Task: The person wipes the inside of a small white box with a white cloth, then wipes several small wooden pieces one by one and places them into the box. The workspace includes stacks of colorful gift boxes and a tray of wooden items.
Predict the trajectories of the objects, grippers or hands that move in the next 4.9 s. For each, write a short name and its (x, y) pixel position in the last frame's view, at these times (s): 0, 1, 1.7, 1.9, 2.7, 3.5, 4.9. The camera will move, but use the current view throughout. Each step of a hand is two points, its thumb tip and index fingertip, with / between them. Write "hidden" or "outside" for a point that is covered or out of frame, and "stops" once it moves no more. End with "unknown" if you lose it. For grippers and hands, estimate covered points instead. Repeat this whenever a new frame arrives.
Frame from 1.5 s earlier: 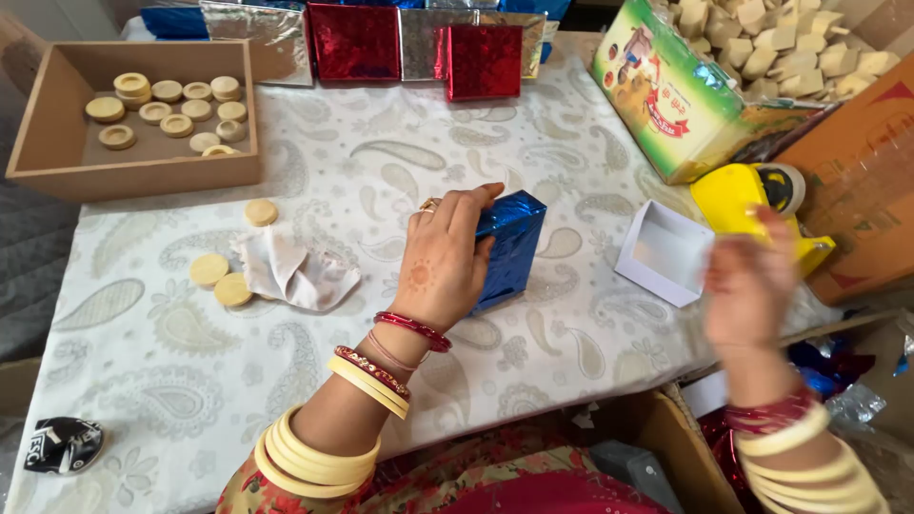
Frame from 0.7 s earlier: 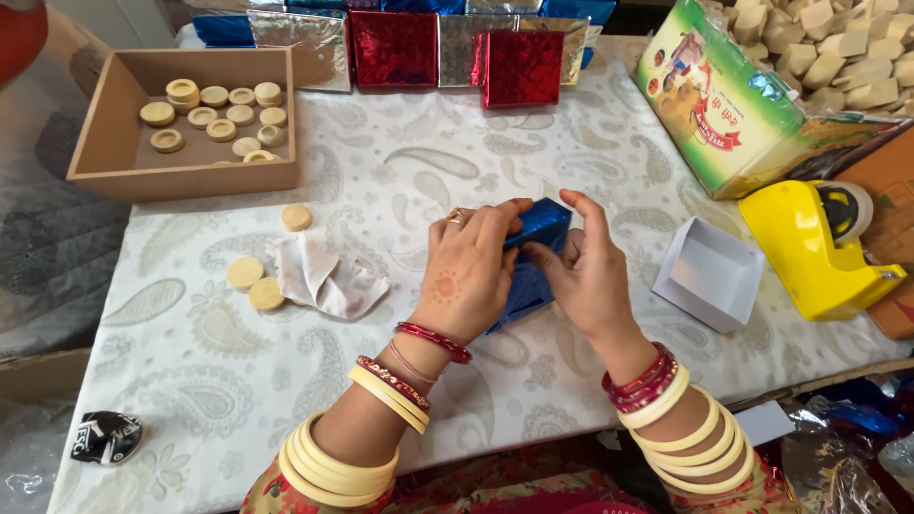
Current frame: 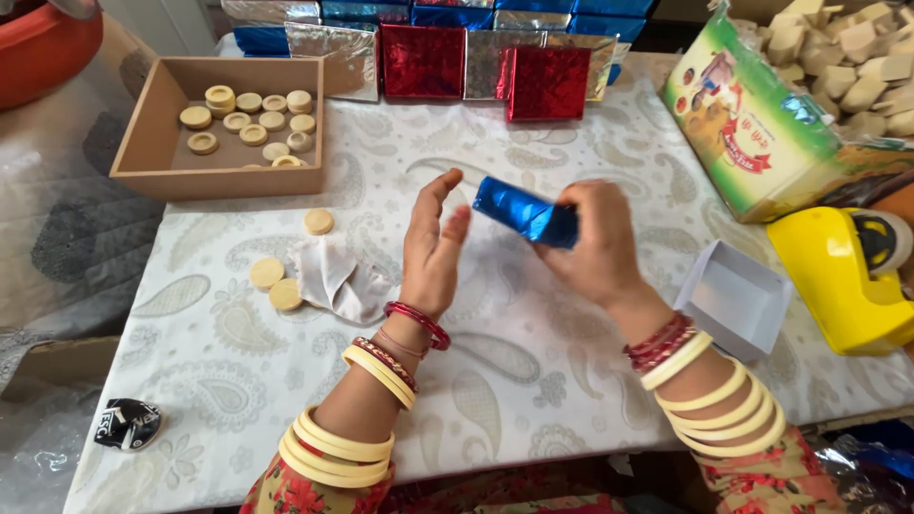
blue foil-wrapped box: (526, 214) (498, 251) (494, 209) (475, 197) (431, 94) (433, 92) (456, 92)
small white open box: (734, 298) (734, 298) (734, 298) (734, 298) (734, 298) (734, 298) (690, 241)
left hand: (473, 215)/(460, 175) (467, 218)/(439, 193) (452, 225)/(433, 190) (442, 207)/(432, 173) (438, 117)/(385, 71) (436, 113)/(382, 77) (462, 203)/(456, 194)
right hand: (534, 235)/(561, 199) (556, 200)/(542, 184) (550, 218)/(552, 174) (552, 211)/(550, 176) (531, 215)/(526, 197) (523, 219)/(519, 200) (686, 293)/(683, 281)

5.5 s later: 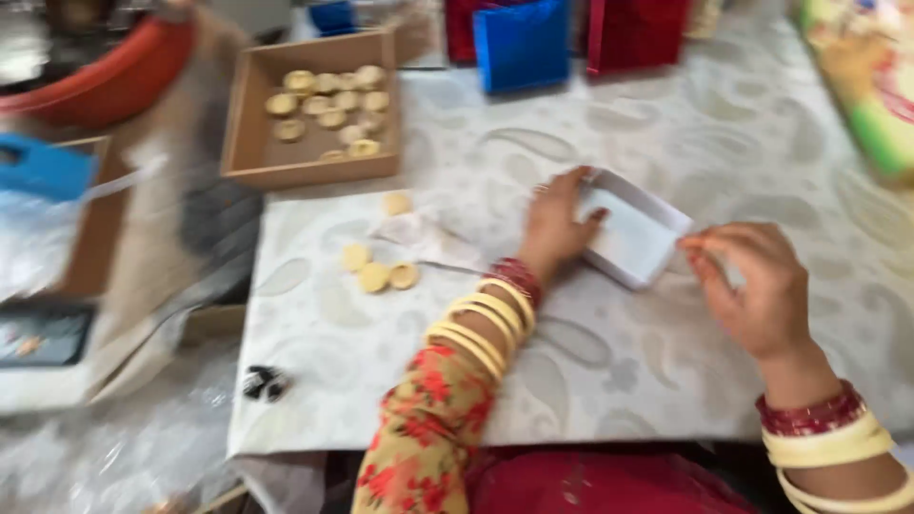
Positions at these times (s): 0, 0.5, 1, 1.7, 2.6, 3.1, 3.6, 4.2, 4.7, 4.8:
small white open box: (631, 228) (634, 232) (602, 217) (610, 245) (581, 210) (580, 235) (564, 231) (583, 228) (562, 209) (548, 195)
white cloth: (427, 240) (418, 234) (587, 187) (599, 210) hidden hidden (583, 231) (613, 224) (637, 219) (641, 218)
left hand: (603, 211)/(586, 167) (599, 219)/(602, 183) (562, 188)/(570, 157) (581, 179)/(580, 163) (594, 209)/(596, 139) (597, 206)/(618, 153) (556, 169)/(603, 138) (615, 241)/(608, 163) (593, 217)/(590, 144) (550, 169)/(557, 117)
right hand: (705, 238)/(698, 233) (447, 258)/(453, 240) (611, 213)/(602, 194) (605, 215)/(594, 195) (597, 217)/(596, 202) (603, 197)/(607, 185) (577, 249)/(580, 252) (582, 245)/(577, 216) (594, 247)/(573, 226) (657, 204)/(632, 181)

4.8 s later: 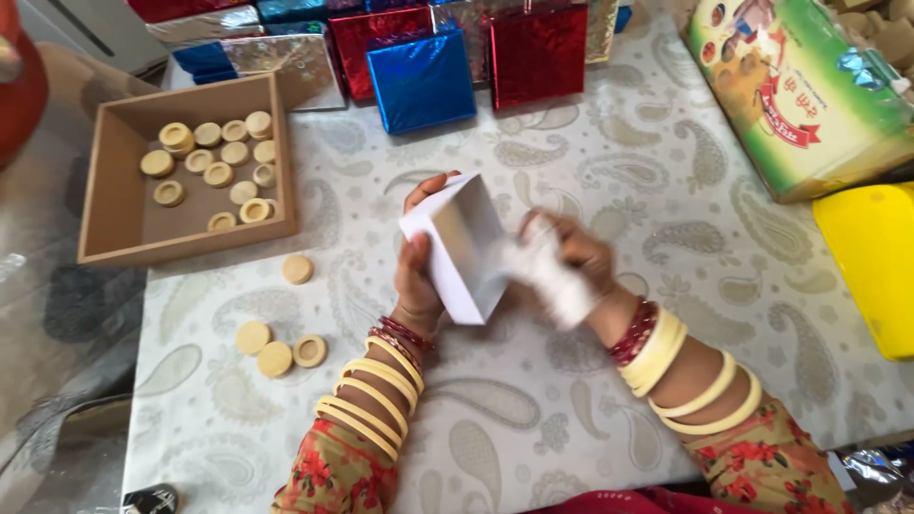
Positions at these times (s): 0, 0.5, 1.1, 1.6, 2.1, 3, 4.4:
small white open box: (457, 247) (478, 231) (502, 215) (511, 217) (493, 245) (516, 239) (512, 244)
white cloth: (543, 271) (585, 209) (518, 215) (501, 246) (472, 273) (462, 267) (575, 195)
left hand: (438, 243)/(445, 182) (536, 295)/(511, 274) (535, 284)/(524, 250) (517, 278)/(512, 232) (419, 217)/(473, 218) (457, 234)/(477, 231) (460, 229)/(475, 232)
right hand: (557, 254)/(530, 235) (613, 197)/(594, 183) (528, 242)/(522, 224) (519, 261)/(501, 251) (489, 294)/(466, 284) (476, 288)/(467, 269) (579, 175)/(581, 157)

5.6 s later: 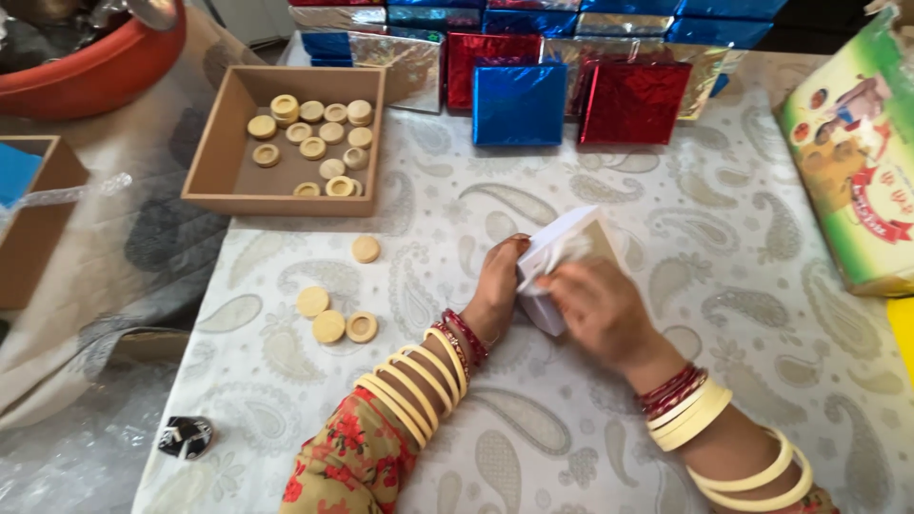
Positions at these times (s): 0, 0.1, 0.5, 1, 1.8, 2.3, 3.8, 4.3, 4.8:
small white open box: (563, 266) (563, 270) (565, 258) (554, 231) (582, 254) (603, 263) (616, 304) (594, 287) (611, 281)
white cloth: (554, 264) (593, 246) (534, 273) (570, 243) (559, 299) (604, 256) (658, 239) (613, 243) (611, 230)
left hand: (521, 244)/(539, 250) (523, 243)/(541, 248) (509, 230)/(525, 229) (515, 228)/(532, 221) (536, 249)/(562, 235) (597, 340)/(579, 243) (594, 344)/(625, 276) (591, 328)/(610, 290) (596, 347)/(617, 284)
right hand: (558, 290)/(544, 278) (595, 249)/(590, 238) (522, 315)/(515, 305) (556, 272)/(553, 257) (557, 317)/(553, 316) (591, 284)/(587, 278) (692, 237)/(662, 238) (623, 238)/(609, 237) (631, 227)/(609, 229)

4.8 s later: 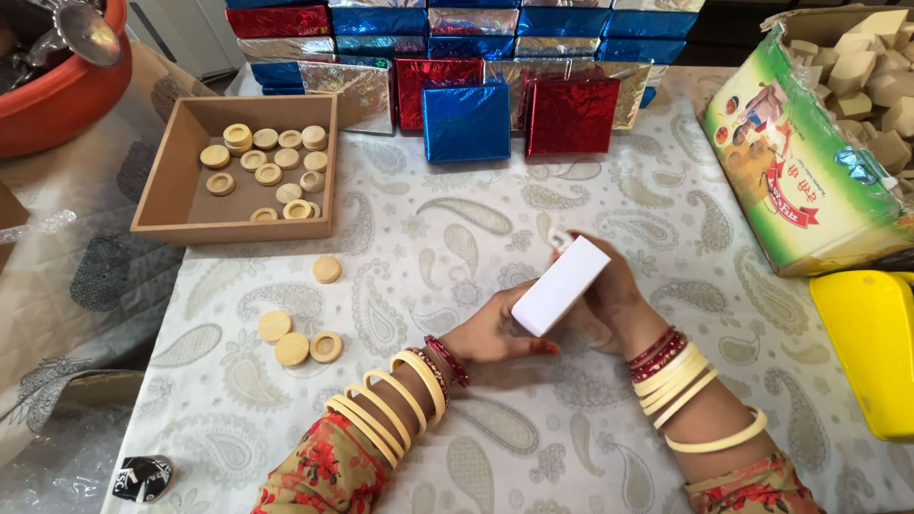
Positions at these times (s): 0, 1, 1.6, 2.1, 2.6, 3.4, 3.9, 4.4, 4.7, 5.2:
small white open box: (561, 287) (559, 256) (522, 246) (514, 302) (513, 294) (512, 301) (512, 314) (505, 301) (508, 304) (515, 293)
white cloth: (560, 240) (611, 216) (588, 250) hidden hidden hidden hidden hidden hidden hidden
left hand: (553, 351)/(567, 290) (535, 298)/(532, 282) (477, 240)/(508, 233) (477, 242)/(540, 243) (498, 260)/(516, 255) (501, 268)/(525, 234) (500, 267)/(526, 263) (495, 252)/(532, 247) (500, 251)/(528, 259) (511, 258)/(525, 235)
right hand: (578, 236)/(558, 239) (624, 208)/(600, 205) (602, 248)/(588, 240) (516, 315)/(507, 318) (536, 265)/(535, 256) (521, 341)/(509, 325) (509, 305)/(504, 292) (514, 357)/(504, 354) (537, 285)/(539, 283) (534, 287)/(527, 275)

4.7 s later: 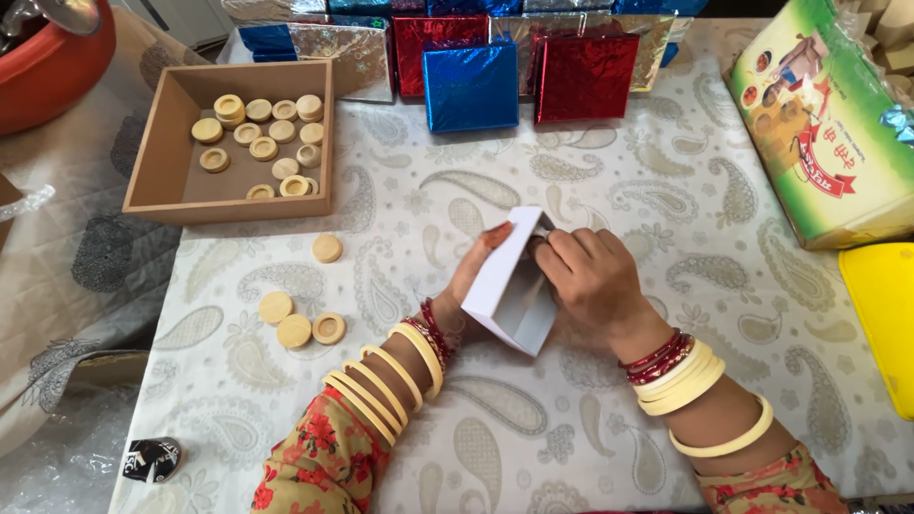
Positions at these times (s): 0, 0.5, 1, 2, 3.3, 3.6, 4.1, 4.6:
small white open box: (516, 280) (523, 268) (525, 270) (482, 239) (474, 262) (515, 288) (453, 198) (500, 201)
white cloth: hidden hidden hidden (616, 232) (599, 225) (600, 230) (595, 226) (590, 237)
left hand: (507, 225)/(536, 231) (518, 232)/(533, 207) (516, 234)/(529, 210) (443, 203)/(479, 172) (411, 192)/(398, 167) (516, 357)/(524, 247) (377, 175)/(403, 168) (492, 222)/(486, 197)
right hand: (546, 259)/(547, 257) (543, 261)/(535, 249) (526, 312)/(526, 279) (625, 216)/(604, 225) (604, 211)/(592, 214) (602, 210)/(587, 210) (603, 206)/(585, 209) (583, 219)/(593, 217)

